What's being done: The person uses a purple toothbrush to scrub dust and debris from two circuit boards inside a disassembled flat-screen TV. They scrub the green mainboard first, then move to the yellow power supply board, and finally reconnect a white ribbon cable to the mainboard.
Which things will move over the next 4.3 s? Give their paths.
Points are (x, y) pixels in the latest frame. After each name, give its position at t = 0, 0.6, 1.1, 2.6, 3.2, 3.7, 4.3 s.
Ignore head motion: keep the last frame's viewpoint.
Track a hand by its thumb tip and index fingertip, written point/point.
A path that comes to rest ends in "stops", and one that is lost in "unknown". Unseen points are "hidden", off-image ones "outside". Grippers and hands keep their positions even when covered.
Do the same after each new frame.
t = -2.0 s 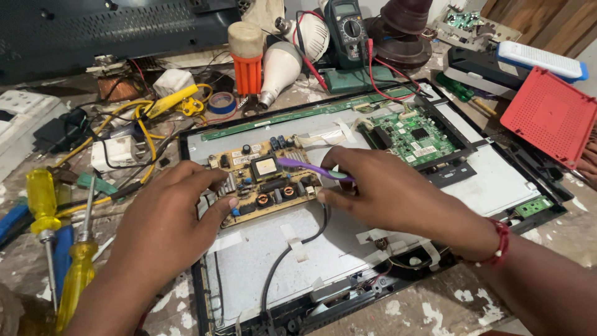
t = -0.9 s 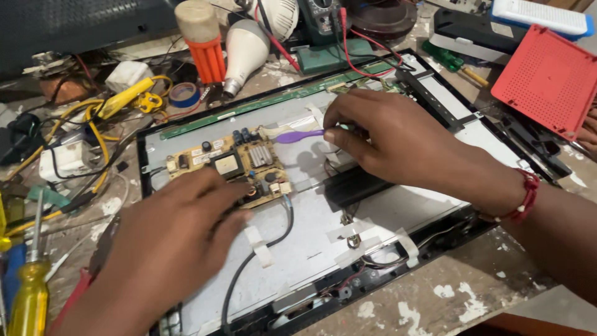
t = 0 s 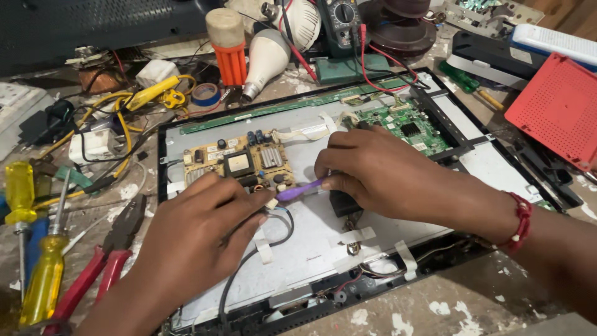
purple toothbrush: (309, 187) (317, 180) (323, 186) (307, 187) (314, 184) (319, 184) (329, 181)
black cable with white plug: (271, 204) (261, 212) stops
left hand: (262, 222)/(271, 197) (253, 223)/(256, 209) (254, 225)/(252, 215) (257, 224)/(257, 207) stops
right hand: (329, 187)/(322, 177) (346, 179)/(339, 171) (350, 182)/(335, 178) (340, 185)/(325, 181) (353, 182)/(329, 177) (368, 186)/(337, 175) (356, 175)/(343, 171)

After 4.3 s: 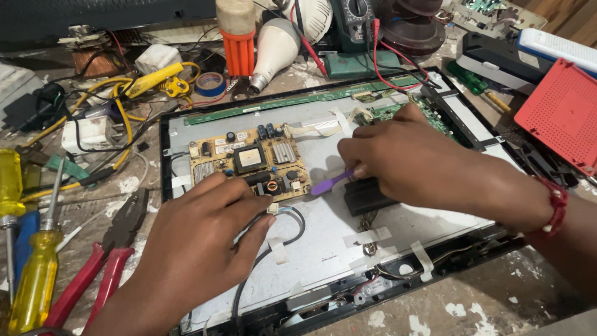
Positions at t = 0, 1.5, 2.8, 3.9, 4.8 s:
purple toothbrush: (338, 178) (305, 186) (335, 183) (311, 152) (317, 158)
right hand: (365, 173)/(352, 169) (352, 187)/(324, 177) (377, 182)/(357, 174) (336, 149)/(330, 141) (339, 157)/(330, 148)

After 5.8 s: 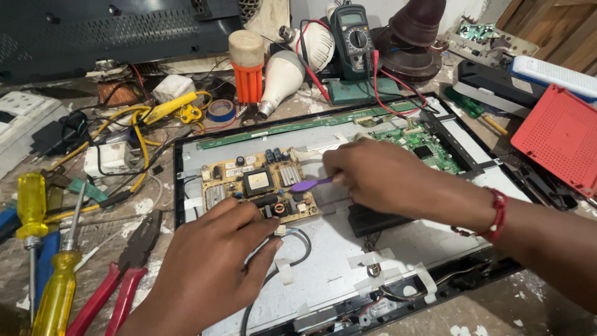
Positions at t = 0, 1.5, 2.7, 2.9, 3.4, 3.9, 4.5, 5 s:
purple toothbrush: (318, 182) (335, 171) (315, 180) (333, 176) (328, 175) (323, 164) (322, 168) (317, 159)
right hand: (345, 185)/(331, 175) (359, 174)/(351, 170) (346, 186)/(334, 180) (354, 181)/(351, 176) (352, 174)/(344, 171) (347, 166)/(343, 164) (354, 164)/(339, 160) (339, 163)/(334, 160)

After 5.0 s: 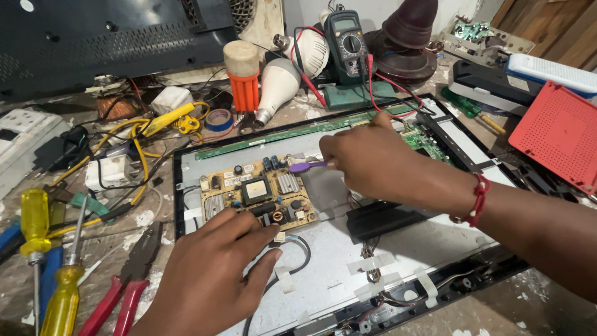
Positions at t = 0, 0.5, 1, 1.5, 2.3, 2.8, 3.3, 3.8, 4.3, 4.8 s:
purple toothbrush: (315, 164) (315, 174) (313, 179) (323, 178) (328, 177) (314, 182) (312, 177) (314, 172) (319, 176) (318, 177)
right hand: (338, 168)/(332, 165) (333, 185)/(336, 183) (326, 190)/(335, 192) (332, 194)/(349, 195) (342, 186)/(350, 190) (330, 192)/(341, 196) (325, 185)/(336, 191) (328, 180)/(342, 184) (332, 187)/(342, 190) (332, 187)/(342, 191)

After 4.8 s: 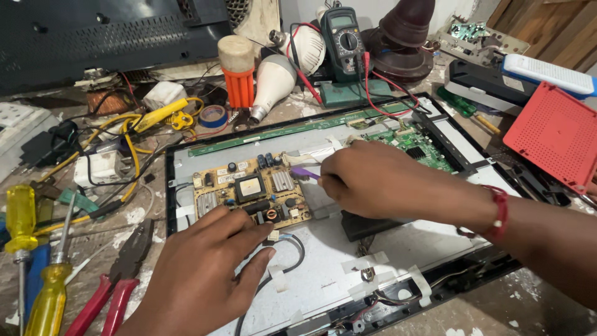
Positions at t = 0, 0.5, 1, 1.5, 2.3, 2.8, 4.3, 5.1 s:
purple toothbrush: (313, 175) (345, 185) (359, 182) (351, 188) (186, 179) (136, 228) (117, 242) (117, 242)
black cable with white plug: (273, 235) (270, 234) (272, 231) (292, 220) (305, 221) (302, 212) (303, 225) (306, 223)
left hand: (269, 256)/(270, 231) (262, 254)/(264, 230) (268, 242)/(263, 223) (286, 228)/(288, 210) (197, 210)/(191, 208) (137, 254)/(120, 259) (301, 238)/(303, 225) (276, 204)/(273, 192)
right hand: (327, 186)/(337, 189) (352, 195)/(355, 192) (361, 189)/(356, 185) (354, 199)/(342, 194) (247, 192)/(240, 177) (307, 221)/(315, 206) (309, 243)/(314, 229) (312, 243)/(315, 227)

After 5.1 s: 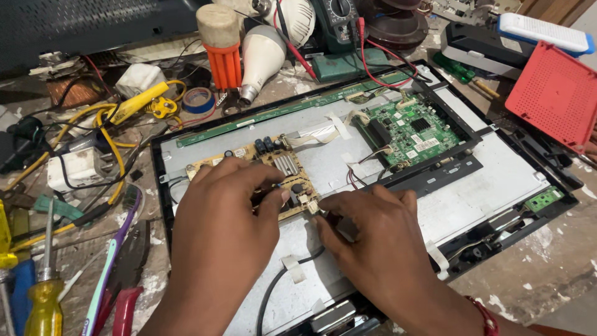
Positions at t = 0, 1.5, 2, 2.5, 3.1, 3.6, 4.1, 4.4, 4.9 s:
black cable with white plug: (313, 207) (325, 219) (330, 230) (316, 218) (319, 208) (313, 206) (312, 206) stops
left hand: (281, 191)/(276, 178) (319, 232)/(314, 217) (327, 248)/(318, 232) (311, 234)/(305, 221) (278, 203)/(278, 191) (284, 203)/(285, 196) (286, 207)/(287, 194) (288, 209)/(286, 194) (290, 211)/(286, 197)
right hand: (320, 227)/(321, 210) (326, 232)/(330, 221) (339, 245)/(343, 226) (314, 233)/(322, 216) (324, 223)/(329, 210) (322, 224)/(326, 209) (319, 221)/(322, 197) (317, 215)/(320, 201) (310, 213)/(323, 208)

